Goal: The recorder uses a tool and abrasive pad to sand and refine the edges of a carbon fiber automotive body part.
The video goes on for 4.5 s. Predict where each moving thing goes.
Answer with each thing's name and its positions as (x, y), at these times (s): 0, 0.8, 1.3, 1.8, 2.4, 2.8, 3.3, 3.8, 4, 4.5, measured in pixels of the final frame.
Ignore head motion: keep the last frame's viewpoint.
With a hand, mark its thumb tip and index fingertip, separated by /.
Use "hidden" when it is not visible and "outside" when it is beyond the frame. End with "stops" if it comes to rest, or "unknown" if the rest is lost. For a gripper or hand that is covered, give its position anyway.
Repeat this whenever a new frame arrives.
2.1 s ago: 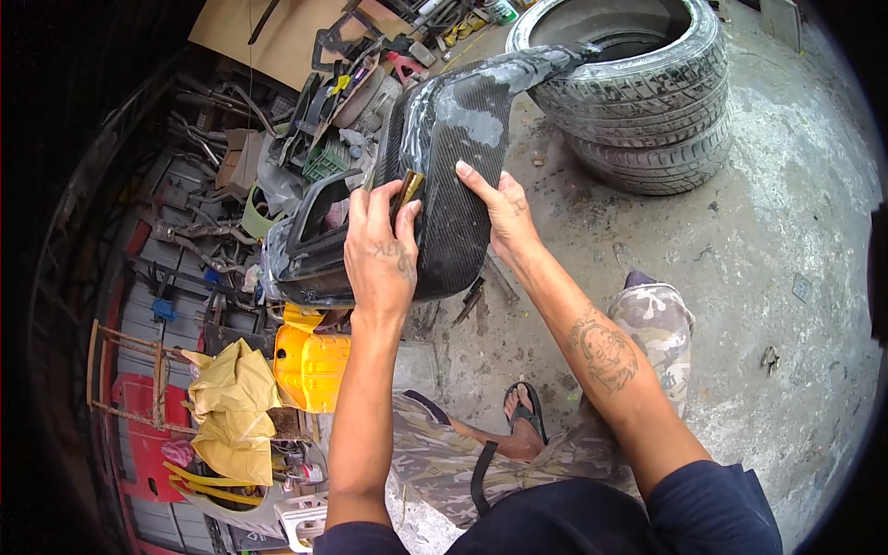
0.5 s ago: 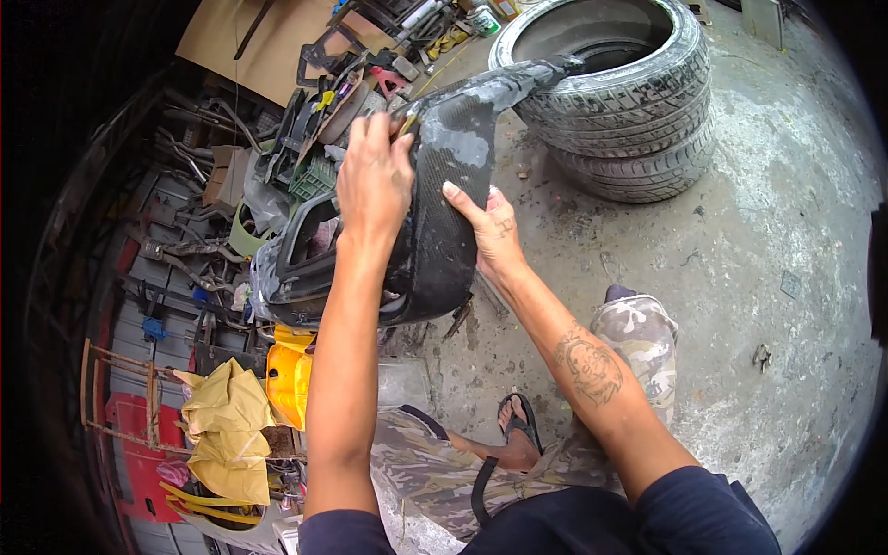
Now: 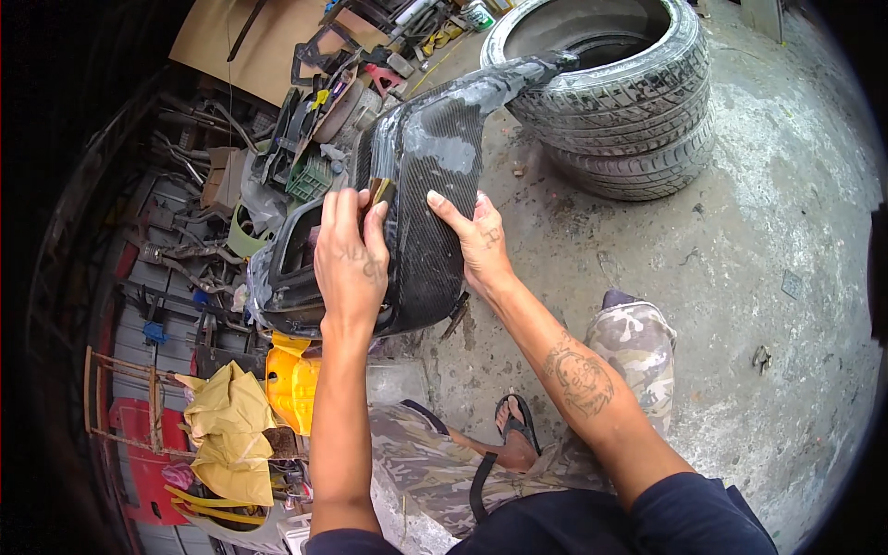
black carbon fiber bumper part: (398, 250) (380, 259) (398, 250) (388, 257) (387, 257) (393, 249) (383, 255) (389, 252) (390, 251) (362, 271)
folded sandpaper pad on a small yellow tool: (379, 191) (358, 128) (373, 159) (358, 185) (356, 199) (358, 223) (355, 185) (359, 227) (360, 216) (226, 314)
left hand: (375, 187)/(364, 187) (362, 143)/(350, 142) (366, 153)/(352, 156) (360, 205)/(348, 206) (355, 217)/(344, 220) (356, 237)/(345, 238) (358, 202)/(345, 207) (356, 225)/(345, 225) (360, 227)/(346, 232) (231, 322)/(226, 322)

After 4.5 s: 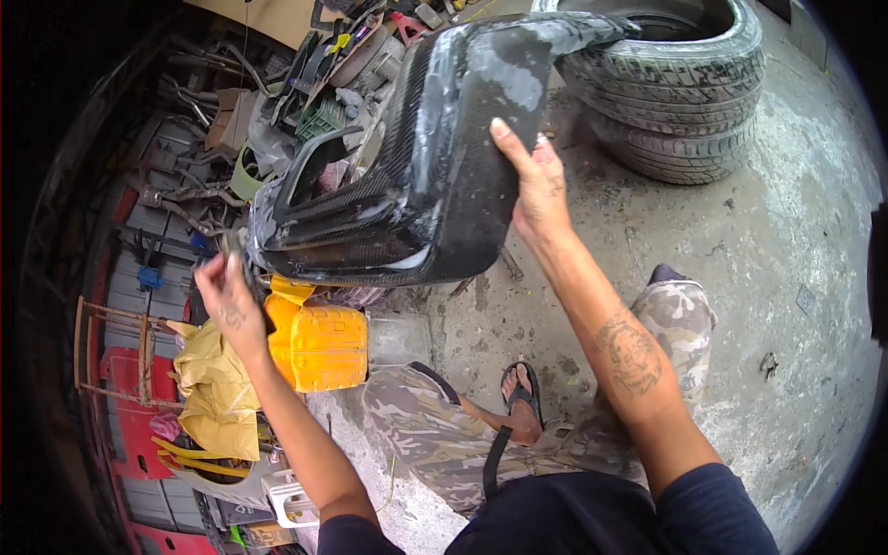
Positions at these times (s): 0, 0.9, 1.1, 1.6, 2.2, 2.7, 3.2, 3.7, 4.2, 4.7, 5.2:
black carbon fiber bumper part: (405, 205) (427, 198) (440, 198) (413, 208) (412, 192) (424, 190) (419, 189) (419, 184) (403, 166) (406, 191) (413, 194)
folded sandpaper pad on a small yellow tool: (230, 246) (274, 293) (281, 300) (394, 315) (443, 207) (446, 190) (451, 187) (451, 174) (444, 154) (453, 161) (459, 172)
left hand: (236, 255)/(229, 256) (302, 331)/(300, 331) (275, 308)/(274, 302) (392, 320)/(387, 312) (441, 225)/(433, 224) (456, 217)/(443, 197) (454, 227)/(444, 192) (445, 205)/(441, 174) (442, 190)/(437, 163) (448, 194)/(446, 168) (455, 211)/(450, 174)
right hand: (501, 122)/(499, 113) (528, 117)/(511, 111) (528, 123)/(519, 119) (512, 127)/(504, 122) (519, 128)/(511, 121) (511, 130)/(508, 121) (511, 131)/(503, 124) (510, 127)/(508, 121) (503, 127)/(503, 116) (511, 125)/(508, 116) (525, 117)/(515, 112)

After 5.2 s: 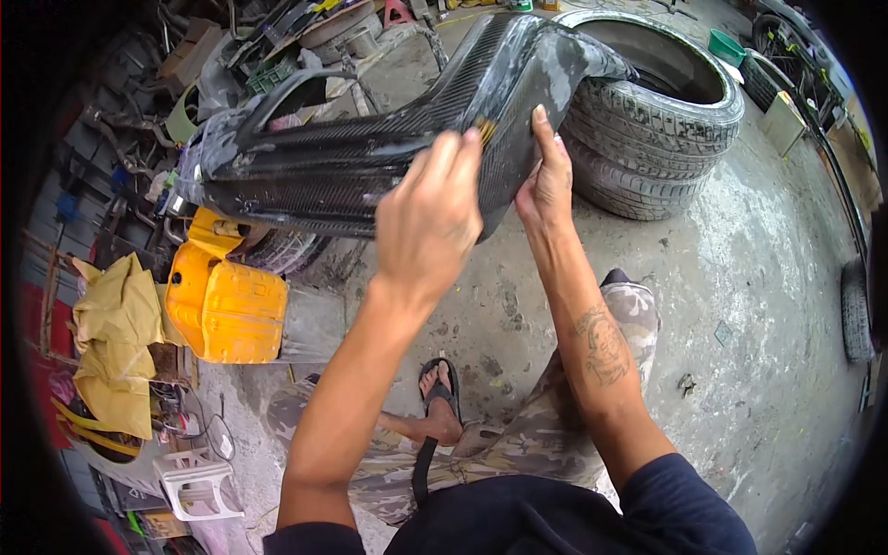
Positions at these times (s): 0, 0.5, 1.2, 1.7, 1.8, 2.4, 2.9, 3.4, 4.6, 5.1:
black carbon fiber bumper part: (402, 150) (406, 157) (395, 162) (409, 188) (407, 192) (413, 224) (406, 226) stops
folded sandpaper pad on a small yellow tool: (483, 133) (480, 150) (420, 256) (460, 309) (458, 308) (446, 306) (447, 308) (464, 324) (452, 330) (447, 329)
left hand: (465, 171)/(473, 133) (459, 195)/(472, 143) (402, 286)/(405, 253) (450, 326)/(453, 305) (448, 326)/(450, 305) (441, 321)/(441, 301) (439, 319)/(440, 303) (451, 325)/(458, 322) (441, 323)/(443, 307) (440, 325)/(442, 309)
right hand: (542, 110)/(529, 104) (548, 110)/(530, 101) (556, 115)/(532, 106) (582, 124)/(543, 120) (587, 124)/(537, 123) (588, 144)/(539, 144) (603, 184)/(585, 187) (473, 320)/(480, 299) (465, 314)/(460, 302) (463, 315)/(457, 302)

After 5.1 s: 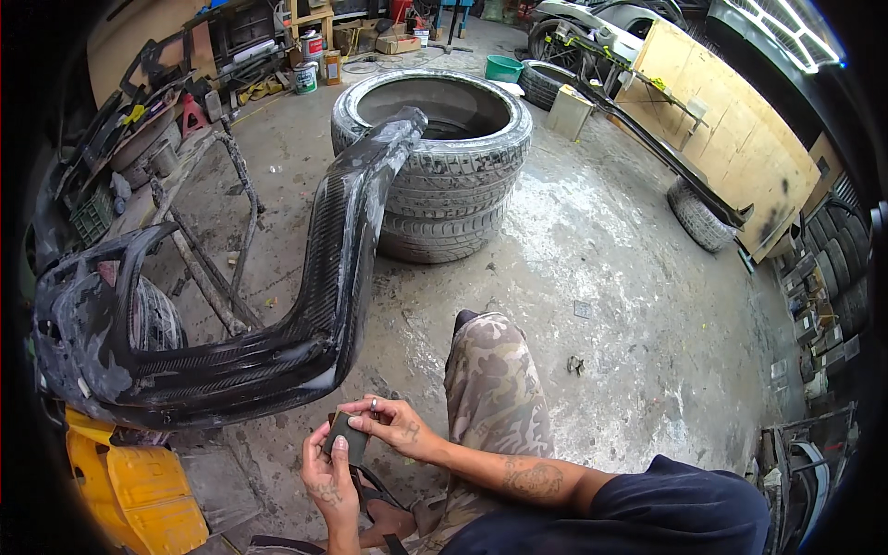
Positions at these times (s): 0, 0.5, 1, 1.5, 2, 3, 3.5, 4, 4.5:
black carbon fiber bumper part: (261, 361) (261, 361) (261, 361) (261, 361) (261, 361) (261, 361) (261, 361) (261, 361) (257, 342)
folded sandpaper pad on a small yellow tool: (346, 437) (348, 436) (382, 407) (373, 392) (377, 403) (358, 432) (354, 427) (340, 425) (307, 403)
left hand: (338, 436)/(330, 421) (338, 436)/(335, 423) (365, 419)/(356, 402) (355, 416)/(347, 403) (363, 422)/(353, 405) (353, 441)/(345, 425) (358, 437)/(343, 421) (340, 435)/(336, 434) (302, 418)/(289, 400)
right hand: (352, 418)/(339, 408) (353, 415)/(339, 408) (391, 386)/(380, 373) (393, 367)/(377, 357) (388, 389)/(379, 378) (365, 413)/(361, 403) (367, 418)/(359, 412) (363, 404)/(353, 392) (372, 242)/(352, 270)

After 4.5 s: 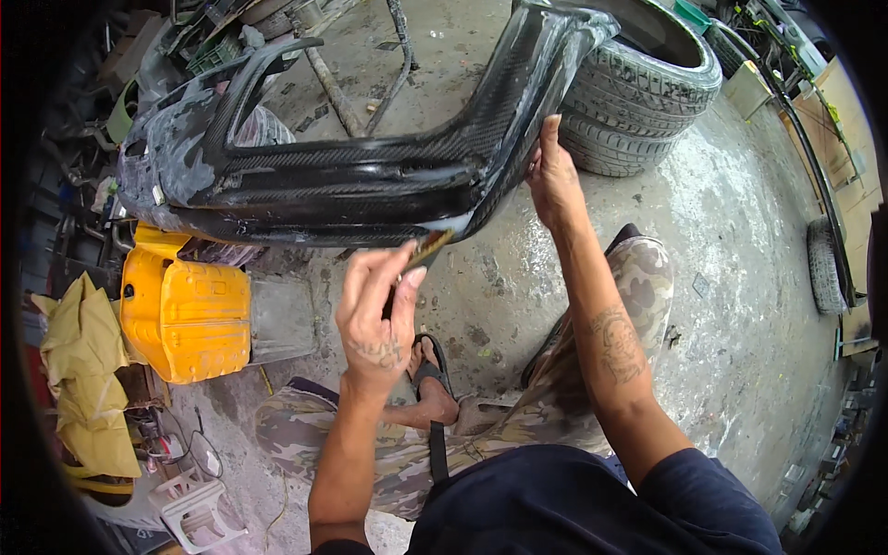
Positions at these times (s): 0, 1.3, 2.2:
black carbon fiber bumper part: (388, 173) (371, 159) (389, 189)
folded sandpaper pad on a small yellow tool: (426, 251) (150, 300) (127, 234)
left hand: (414, 266)/(407, 242) (142, 300)/(138, 297) (122, 243)/(122, 246)
right hand: (552, 114)/(517, 136) (553, 95)/(511, 93) (551, 112)/(515, 115)

